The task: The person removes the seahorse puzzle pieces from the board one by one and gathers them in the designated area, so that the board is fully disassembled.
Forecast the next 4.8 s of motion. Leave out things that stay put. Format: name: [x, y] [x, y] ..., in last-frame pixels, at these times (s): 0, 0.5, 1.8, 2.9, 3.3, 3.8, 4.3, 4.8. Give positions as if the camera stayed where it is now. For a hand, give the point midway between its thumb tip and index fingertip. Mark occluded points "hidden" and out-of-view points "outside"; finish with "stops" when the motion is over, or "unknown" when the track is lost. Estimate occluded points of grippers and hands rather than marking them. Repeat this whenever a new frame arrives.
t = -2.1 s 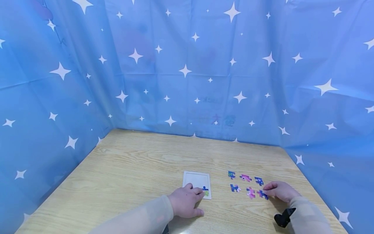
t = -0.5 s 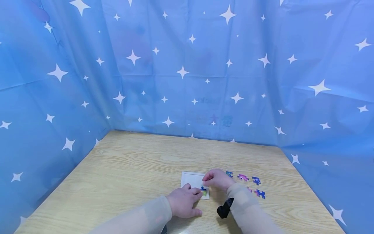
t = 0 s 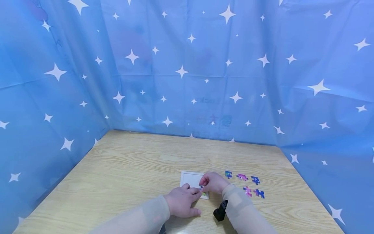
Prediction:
left hand: [207, 204] [196, 206] [190, 206] [191, 207] unknown
right hand: [206, 189] [206, 189] [190, 187] [190, 190] [190, 190] [190, 189] [192, 191] [191, 187]

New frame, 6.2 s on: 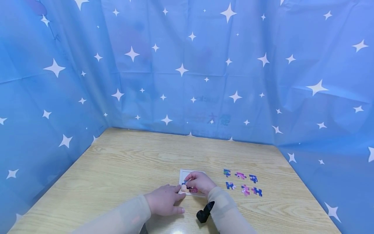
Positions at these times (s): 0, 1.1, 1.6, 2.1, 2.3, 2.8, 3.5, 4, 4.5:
blue and peach corner puzzle piece: [184, 187] [189, 184] [205, 185] [226, 192] [231, 196] [233, 199] [234, 199] hidden hidden
right hand: [190, 183] [194, 180] [210, 180] [232, 188] [237, 192] [239, 196] [237, 193] [213, 184] [197, 186]

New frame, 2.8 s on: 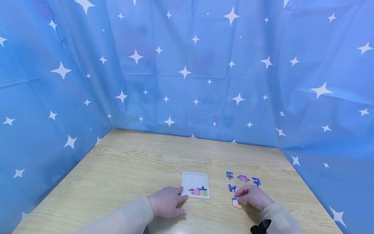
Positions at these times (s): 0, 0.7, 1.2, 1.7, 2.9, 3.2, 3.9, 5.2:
right hand: [241, 199] [240, 196] [216, 187] [199, 188] [199, 191] stops

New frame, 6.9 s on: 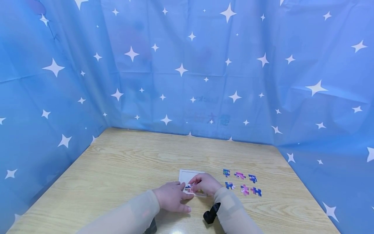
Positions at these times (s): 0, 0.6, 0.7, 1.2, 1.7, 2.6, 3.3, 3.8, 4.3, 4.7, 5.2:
pink and blue edge puzzle piece: [191, 188] [191, 188] [191, 188] [192, 188] [199, 186] [236, 195] [249, 202] stops
right hand: [195, 188] [195, 187] [195, 186] [195, 184] [204, 183] [242, 192] [255, 201] [255, 201] [245, 192] [222, 184] [204, 186]

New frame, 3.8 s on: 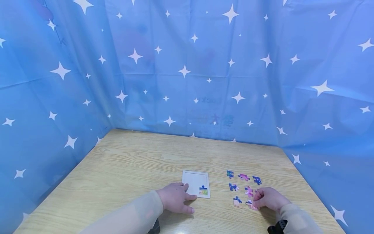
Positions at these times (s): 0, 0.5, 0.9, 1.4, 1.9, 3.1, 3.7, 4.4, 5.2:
right hand: [259, 203] [249, 193] [225, 185] [208, 187] [207, 190] [207, 190] [207, 189] [208, 189] [208, 186]

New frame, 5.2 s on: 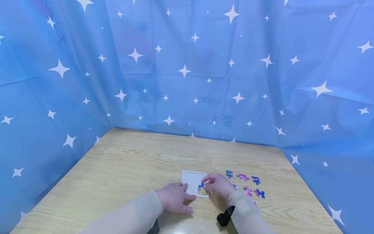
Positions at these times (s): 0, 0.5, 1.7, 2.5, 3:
blue and yellow-green corner puzzle piece: [202, 189] [208, 189] [249, 194] [268, 207] hidden
right hand: [207, 186] [214, 185] [255, 190] [272, 203] unknown

